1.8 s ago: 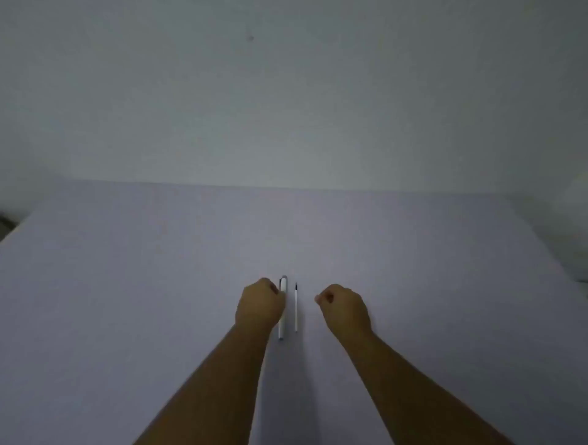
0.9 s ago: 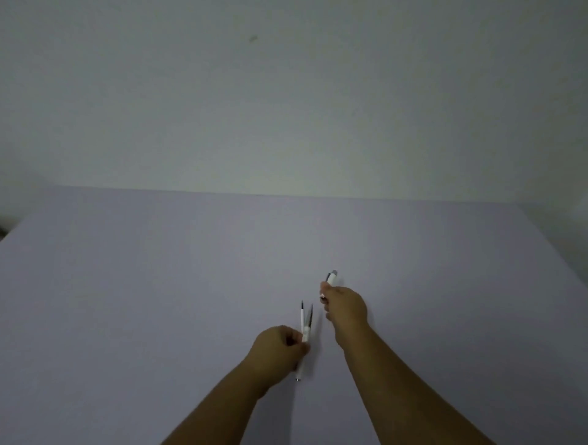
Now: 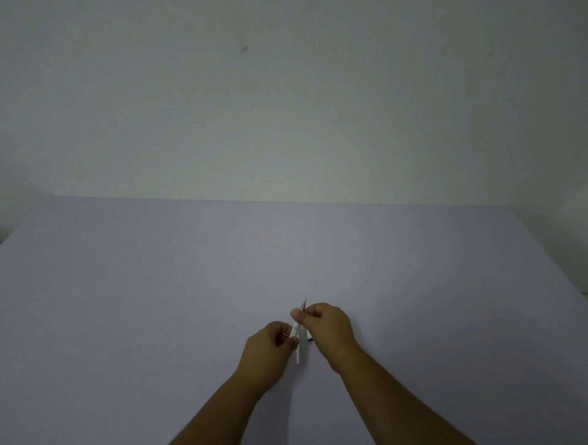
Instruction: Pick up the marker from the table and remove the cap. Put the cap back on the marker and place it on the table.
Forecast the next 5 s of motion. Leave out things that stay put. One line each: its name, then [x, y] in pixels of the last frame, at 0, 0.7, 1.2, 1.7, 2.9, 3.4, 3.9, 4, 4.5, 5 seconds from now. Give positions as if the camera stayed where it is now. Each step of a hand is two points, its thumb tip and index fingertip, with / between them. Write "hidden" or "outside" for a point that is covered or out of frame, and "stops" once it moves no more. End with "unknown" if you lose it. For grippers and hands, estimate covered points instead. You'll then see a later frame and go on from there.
white pen barrel: [293, 334] [291, 330] [291, 329] [294, 335] [295, 332] [292, 337] [285, 335] [286, 335] [291, 336] [306, 330]
silver pen tip section: [301, 311] [306, 313] [309, 308] [313, 312] [316, 303] [335, 268] [324, 320] [324, 320] [321, 327] [321, 327]
clear refill with dark ink and yellow band: hidden hidden hidden hidden hidden [306, 301] [292, 302] [292, 302] [297, 305] [322, 296]
left hand: [291, 335]/[295, 340] [281, 326]/[291, 330] [281, 325]/[292, 329] [284, 329]/[294, 335] [288, 327]/[300, 329] [288, 331]/[306, 314] [282, 331]/[294, 313] [283, 331]/[294, 314] [286, 334]/[299, 317] [302, 329]/[313, 314]
right hand: [292, 307]/[302, 324] [296, 310]/[300, 314] [309, 310]/[304, 301] [305, 314]/[302, 309] [309, 302]/[305, 299] [328, 268]/[332, 259] [322, 324]/[326, 323] [322, 323]/[326, 324] [327, 316]/[330, 312] [326, 287]/[323, 290]

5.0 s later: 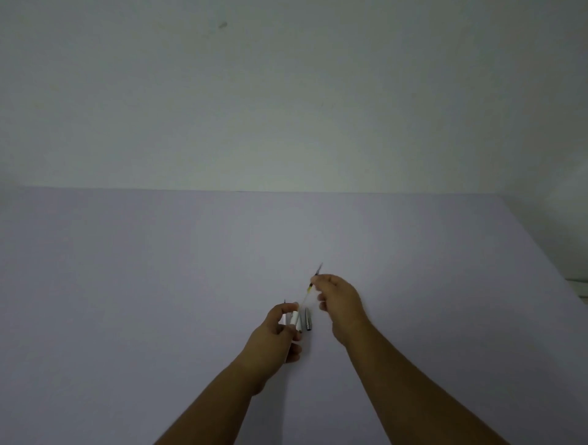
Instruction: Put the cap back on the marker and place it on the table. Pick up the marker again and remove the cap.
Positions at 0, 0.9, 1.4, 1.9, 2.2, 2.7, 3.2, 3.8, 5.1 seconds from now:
white pen barrel: [293, 324] [268, 321] [253, 325] [264, 335] [272, 331] [270, 328] [260, 327] [272, 328] [298, 320]
silver pen tip section: [308, 319] [308, 319] [308, 319] [308, 319] [308, 319] [308, 319] [308, 313] [301, 284] [314, 298]
white refill with black tip: [286, 317] [286, 317] [279, 326] [287, 297] [291, 306] [279, 304] [268, 309] [286, 307] hidden
clear refill with dark ink and yellow band: [310, 288] [323, 321] stops
left hand: [289, 323]/[300, 307] [270, 319]/[271, 314] [256, 323]/[254, 317] [268, 334]/[268, 329] [275, 332]/[277, 329] [277, 326]/[277, 313] [265, 327]/[269, 315] [278, 325]/[282, 310] [300, 319]/[304, 317]
right hand: [313, 278]/[310, 282] [321, 302]/[325, 310] [287, 333]/[289, 331] [281, 305]/[279, 312] [292, 295]/[291, 305] [303, 296]/[299, 304] [311, 306]/[317, 312] [306, 277]/[302, 279] [308, 287]/[307, 298]

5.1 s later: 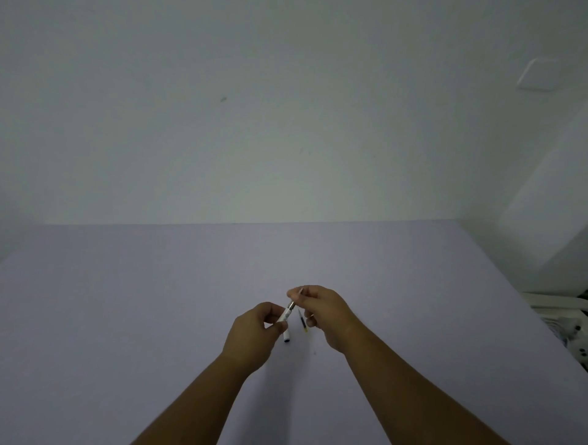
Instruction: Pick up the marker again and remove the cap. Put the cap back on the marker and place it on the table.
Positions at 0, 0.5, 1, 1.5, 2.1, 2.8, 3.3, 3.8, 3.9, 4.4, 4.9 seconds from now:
white pen barrel: [283, 318] [287, 318] [293, 317] [294, 314] [298, 314] [288, 315] [259, 335] [255, 339] [257, 338] [271, 340] [271, 341]
white pen cap with clip: [286, 334] [286, 334] [286, 334] [286, 334] [286, 334] [286, 334] [286, 334] [285, 310] [287, 292] [287, 292] [283, 303]
silver pen tip section: [295, 300] [298, 302] [307, 298] [306, 297] [311, 296] [300, 298] [266, 304] [261, 305] [265, 304] [278, 309] hidden
left hand: [285, 318]/[287, 315] [288, 318]/[290, 314] [294, 318]/[293, 314] [294, 318]/[293, 313] [299, 318]/[299, 314] [289, 317]/[288, 315] [265, 325]/[268, 325] [261, 327]/[263, 327] [265, 328]/[266, 328] [277, 329]/[279, 331] [278, 330]/[280, 329]
right hand: [290, 290]/[290, 300] [289, 293]/[292, 301] [290, 290]/[299, 305] [294, 292]/[299, 303] [297, 291]/[302, 303] [290, 294]/[290, 296] [289, 313]/[291, 319] [280, 299]/[275, 310] [281, 285]/[277, 288] [279, 288]/[279, 288] [276, 298]/[274, 300]

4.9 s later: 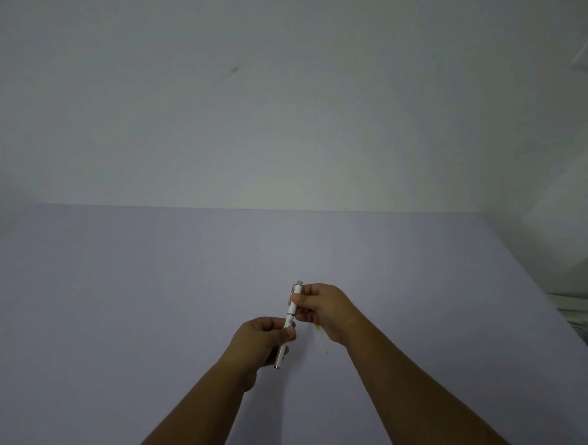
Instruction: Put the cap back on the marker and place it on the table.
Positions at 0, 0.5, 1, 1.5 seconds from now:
white pen barrel: [284, 342] [289, 338] [295, 344] [296, 345]
white pen cap with clip: [295, 297] [290, 302] [294, 313] [293, 314]
right hand: [290, 296]/[288, 298] [327, 310]/[323, 316] [320, 329]/[317, 325] [315, 331]/[313, 328]

